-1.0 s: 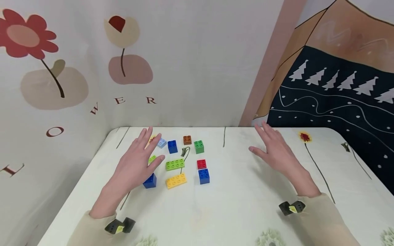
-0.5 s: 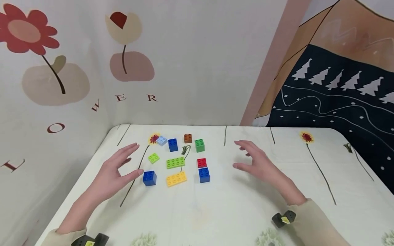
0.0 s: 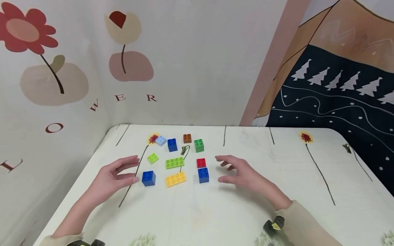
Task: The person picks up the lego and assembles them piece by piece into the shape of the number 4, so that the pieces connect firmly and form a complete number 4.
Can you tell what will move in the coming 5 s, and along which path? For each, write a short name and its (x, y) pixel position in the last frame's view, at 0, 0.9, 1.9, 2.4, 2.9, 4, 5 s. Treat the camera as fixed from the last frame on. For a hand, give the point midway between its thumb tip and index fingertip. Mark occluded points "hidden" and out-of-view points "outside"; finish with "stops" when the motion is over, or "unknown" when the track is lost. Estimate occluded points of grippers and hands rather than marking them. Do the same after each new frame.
blue square brick: (203, 175) (203, 175) (206, 176) (221, 174) (229, 173) stops
blue square brick: (148, 178) (148, 178) (151, 178) (151, 178) (151, 177) (167, 169) (219, 164)
left hand: (132, 169) (143, 174) (145, 177) (145, 178) (145, 177) (161, 169) (213, 163)
right hand: (211, 170) (200, 177) (202, 177) (218, 175) (226, 173) stops

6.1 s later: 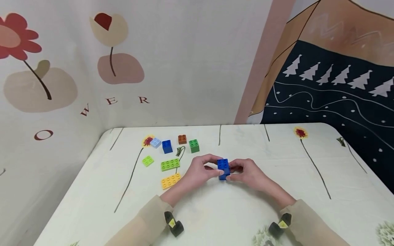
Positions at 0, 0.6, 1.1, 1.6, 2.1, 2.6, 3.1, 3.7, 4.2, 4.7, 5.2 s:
long yellow plate brick: (171, 181) (171, 181) (171, 181) (171, 181) (171, 181) (171, 181) (171, 181) (171, 181) (171, 180) (170, 178) (175, 171)
left hand: (219, 165) (219, 166) (220, 167) (221, 167) (221, 167) (215, 168) (178, 168) (166, 178) (166, 180) (165, 179) (171, 175)

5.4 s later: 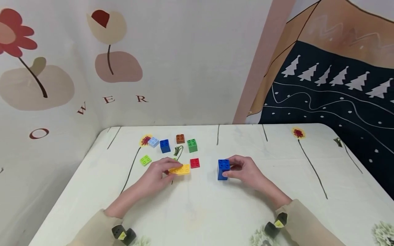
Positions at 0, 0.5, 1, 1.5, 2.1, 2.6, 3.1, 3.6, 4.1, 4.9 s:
long yellow plate brick: (180, 169) (195, 163) (213, 163) (219, 163) stops
left hand: (174, 172) (190, 166) (208, 166) (213, 166) (214, 167) (215, 167) (215, 168) (213, 168) (181, 163) (158, 162)

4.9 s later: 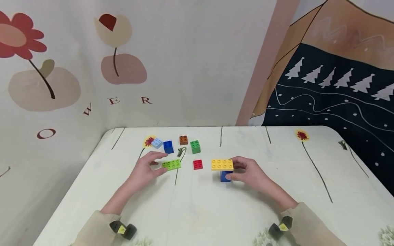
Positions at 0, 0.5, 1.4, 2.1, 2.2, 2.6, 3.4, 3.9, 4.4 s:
long lime green plate brick: (172, 165) (172, 165) (171, 164) (182, 162) (186, 162) (200, 162) (212, 163) stops
left hand: (161, 162) (162, 160) (165, 164) (177, 164) (181, 164) (195, 165) (206, 165) stops

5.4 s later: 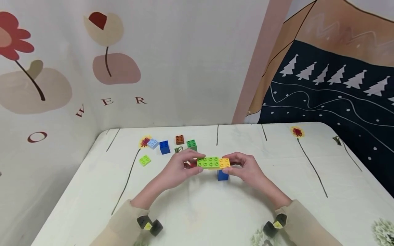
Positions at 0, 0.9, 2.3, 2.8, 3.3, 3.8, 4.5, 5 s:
small red plate brick: (193, 164) (193, 164) (194, 163) (194, 164) (198, 167) (200, 169) stops
left hand: (199, 164) (181, 158) (191, 164) (191, 166) (195, 167) (196, 165) (199, 165) (201, 159)

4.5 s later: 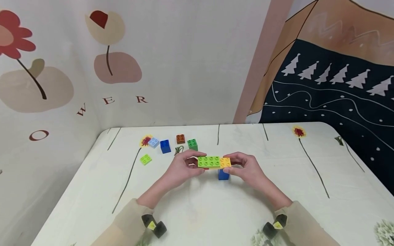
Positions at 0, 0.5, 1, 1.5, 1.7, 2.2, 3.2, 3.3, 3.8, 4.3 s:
left hand: (200, 164) (201, 159) (202, 157) (202, 158) (203, 158) (203, 158) (203, 158) (203, 158) (202, 158) (181, 154)

